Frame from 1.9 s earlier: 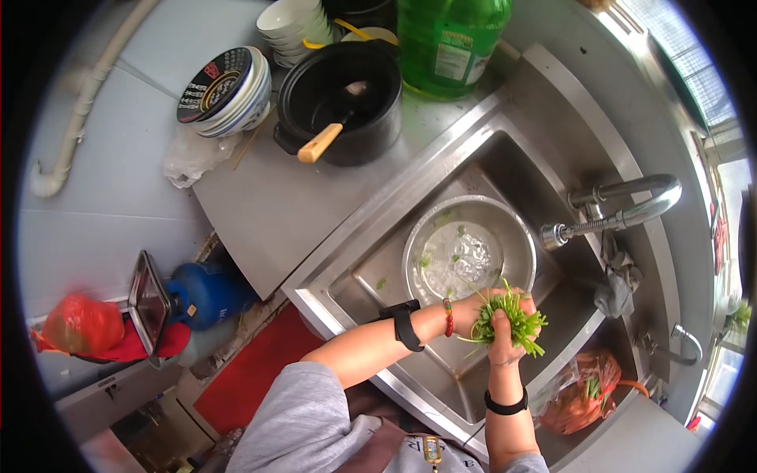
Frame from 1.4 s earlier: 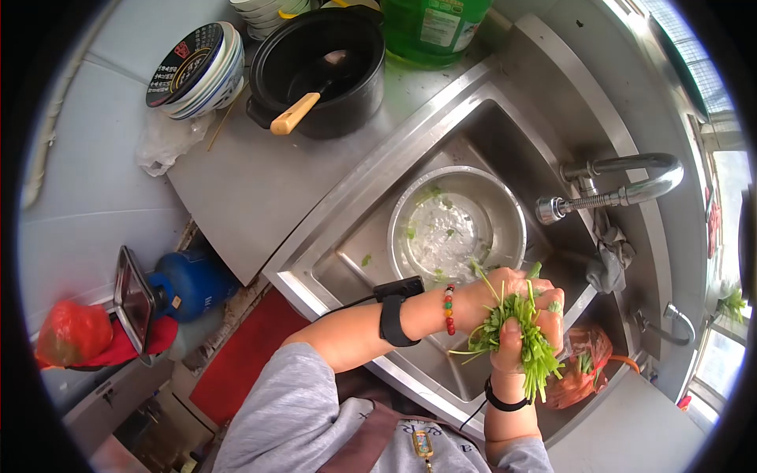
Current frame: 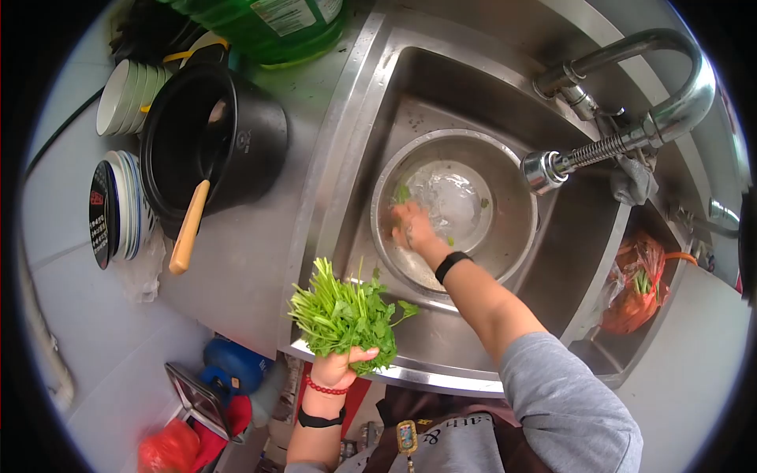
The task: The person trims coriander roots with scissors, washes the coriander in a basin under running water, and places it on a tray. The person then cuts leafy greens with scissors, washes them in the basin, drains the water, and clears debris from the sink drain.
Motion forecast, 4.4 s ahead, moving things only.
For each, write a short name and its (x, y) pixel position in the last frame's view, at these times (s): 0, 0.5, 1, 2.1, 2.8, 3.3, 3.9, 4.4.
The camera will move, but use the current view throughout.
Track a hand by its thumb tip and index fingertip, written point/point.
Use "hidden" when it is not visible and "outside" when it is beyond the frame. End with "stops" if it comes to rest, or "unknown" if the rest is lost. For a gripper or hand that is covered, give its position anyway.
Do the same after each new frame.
bunch of coriander: (345, 317) (394, 301) (430, 351) (210, 446) (204, 409) stops
round steel basin: (454, 213) (454, 213) (454, 213) (454, 213) (452, 221) (449, 200) (563, 257) (577, 277)
left hand: (373, 352)/(361, 311) (420, 324)/(428, 292) (462, 356)/(469, 340) (225, 458)/(210, 443) (204, 427)/(186, 427) (339, 407)/(326, 372) (524, 302)/(512, 297) (532, 334)/(522, 330)
right hand: (398, 230)/(395, 213) (447, 277)/(443, 267) (491, 369)/(481, 362) (480, 338)/(482, 312) (467, 306)/(500, 268) (510, 259)/(509, 254) (523, 405)/(541, 403) (517, 387)/(529, 386)

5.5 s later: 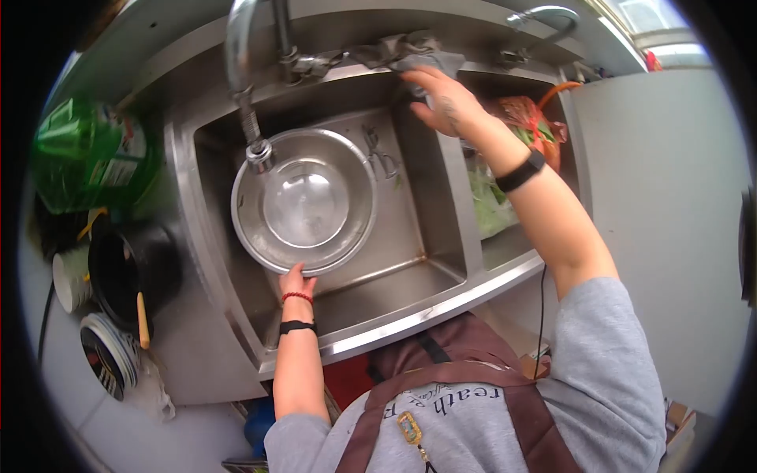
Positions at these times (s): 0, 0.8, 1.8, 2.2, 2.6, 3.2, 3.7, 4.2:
clear plastic bag: (491, 195) (526, 192) (391, 268) (264, 327) (305, 439) hidden hidden hidden
frilly leafy greens: (492, 203) (481, 214) (300, 242) (288, 169) (288, 169) (288, 169) (293, 178) (315, 196)
left hand: (302, 262)/(298, 258) (505, 211)/(485, 198) (335, 345)/(335, 322) (227, 464)/(212, 432) outside (318, 399)/(318, 392) (266, 225)/(285, 223) (276, 229)/(258, 216)
right hand: (417, 106)/(409, 76) (579, 191)/(573, 180) (511, 197)/(498, 190) (371, 315)/(347, 230) (369, 320)/(354, 308) (308, 168)/(290, 131) (320, 205)/(321, 198) (395, 159)/(393, 150)

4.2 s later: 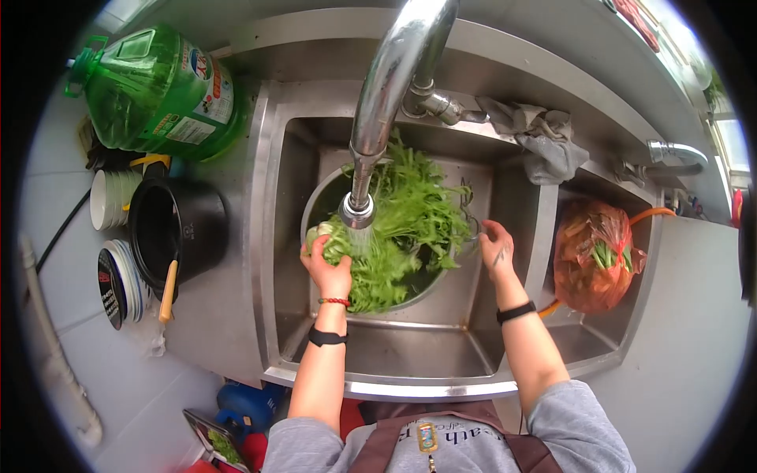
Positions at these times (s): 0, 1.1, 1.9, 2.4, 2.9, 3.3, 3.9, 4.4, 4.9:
frilly leafy greens: (390, 231) (390, 238) (375, 254) (388, 257) (403, 255) (409, 255) (390, 242) (382, 230) (386, 244)
metal scissors: (471, 219) (471, 212) (440, 248) (416, 277) (463, 271) (467, 266) (476, 276) (457, 259) (464, 277)
left hand: (340, 258)/(327, 238) (379, 259)/(377, 234) (388, 277)/(374, 237) (390, 266)/(387, 228) (442, 270)/(441, 224) (446, 259)/(448, 225) (368, 233)/(368, 194) (415, 261)/(416, 242) (410, 266)/(406, 236)
right hand: (483, 235)/(485, 223) (448, 228)/(463, 216) (407, 275)/(417, 242) (404, 277)/(423, 275) (459, 272)/(467, 275) (455, 269)/(463, 281) (458, 275)/(459, 284) (434, 267)/(448, 260) (448, 270)/(452, 263)

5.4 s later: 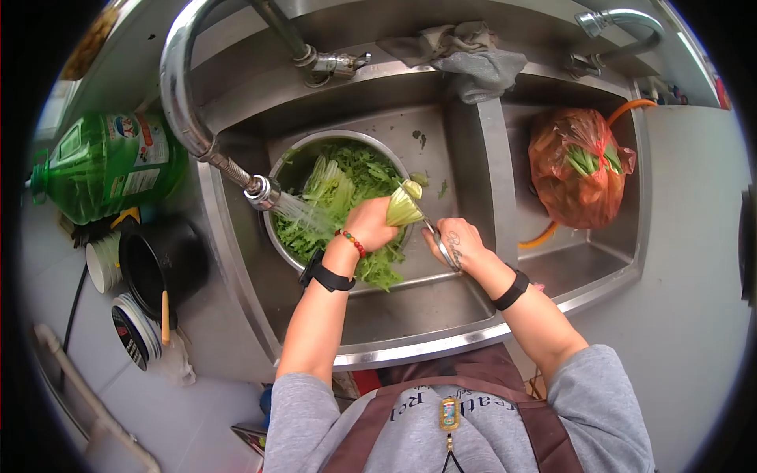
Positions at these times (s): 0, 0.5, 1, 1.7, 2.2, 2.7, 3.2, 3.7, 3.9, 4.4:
frilly leafy greens: (352, 210) (338, 200) (329, 200) (328, 228) (329, 225) (339, 219) (333, 219) stops
metal scissors: (432, 231) (449, 215) (452, 218) (397, 200) (407, 213) (424, 238) (432, 232) (463, 238) (525, 243) (570, 244)
left hand: (393, 225)/(400, 209) (336, 220)/(327, 183) (364, 179)/(360, 172) (340, 296)/(351, 285) (364, 231)/(353, 210) (386, 224)/(387, 205) (394, 223)/(396, 212) (348, 239)/(324, 202) (363, 237)/(341, 210) (443, 175)/(414, 163)
right hand: (425, 236)/(442, 239) (428, 219)/(434, 235) (429, 225)/(433, 231) (367, 213)/(390, 207) (374, 239)/(395, 226) (407, 250)/(434, 240) (421, 235)/(440, 254) (441, 245)/(445, 251) (501, 250)/(500, 253) (550, 254)/(550, 249)

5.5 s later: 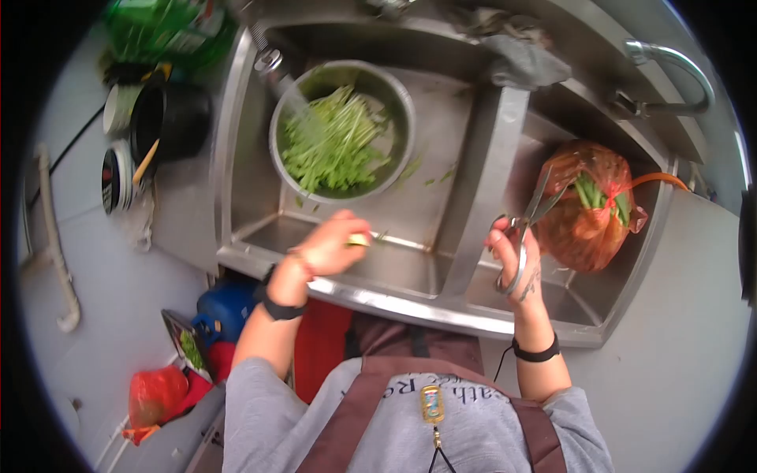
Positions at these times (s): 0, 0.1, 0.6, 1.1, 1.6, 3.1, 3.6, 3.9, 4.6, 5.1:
frilly leafy greens: (335, 142) (335, 142) (335, 142) (335, 142) (335, 142) (342, 148) (340, 138) (343, 127) stops
metal scissors: (526, 225) (501, 232) (527, 259) (510, 202) hidden (376, 135) (379, 127) (383, 134) (386, 146) (389, 153)
cut vegetable root end: (357, 240) (263, 278) hidden hidden hidden hidden hidden hidden hidden hidden
left hand: (361, 251)/(364, 241) (284, 281)/(283, 273) (258, 294)/(264, 290) (430, 191)/(420, 179) (331, 146)/(321, 132) (322, 132)/(310, 121) (313, 131)/(307, 117) (328, 122)/(328, 106) (331, 127)/(330, 124) (335, 146)/(336, 142)
right hand: (495, 234)/(499, 227) (475, 240)/(478, 235) (506, 247)/(516, 250) (504, 210)/(520, 213) (491, 210)/(500, 211) (361, 141)/(382, 141) (366, 130)/(377, 140) (369, 132)/(380, 146) (373, 146)/(383, 161) (374, 155)/(380, 169)

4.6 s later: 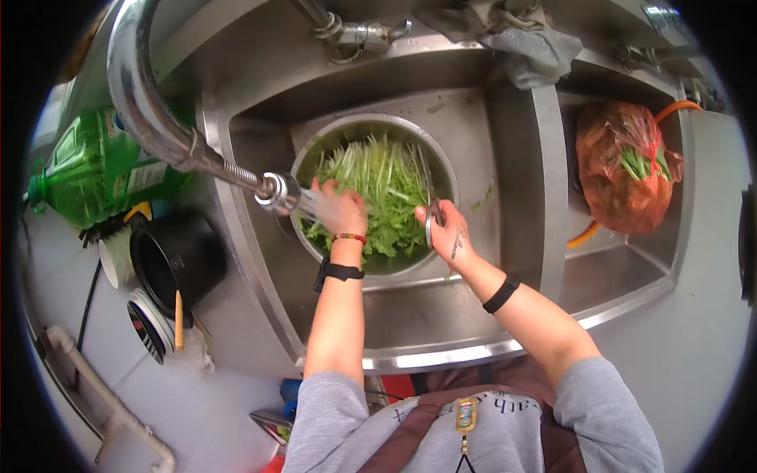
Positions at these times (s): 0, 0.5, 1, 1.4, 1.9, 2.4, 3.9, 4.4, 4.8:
frilly leafy greens: (373, 196) (371, 199) (371, 199) (370, 200) (378, 205) (359, 214) (351, 217) (369, 201) (373, 195)
metal scissors: (431, 201) (438, 209) (423, 219) (438, 227) (433, 205) (402, 201) (389, 205) (437, 210) (450, 220)
left hand: (358, 199)/(355, 196) (373, 219)/(371, 215) (366, 216)/(365, 210) (371, 203)/(369, 204) (405, 244)/(395, 240) (373, 235)/(378, 231) (329, 379)/(324, 360) (372, 199)/(324, 171) (394, 209)/(336, 187)
right hand: (418, 208)/(432, 217) (425, 220)/(434, 228) (409, 229)/(423, 234) (426, 238)/(440, 243) (415, 217)/(425, 215) (380, 221)/(393, 211) (370, 217)/(390, 214) (419, 222)/(429, 220) (440, 245)/(458, 219)

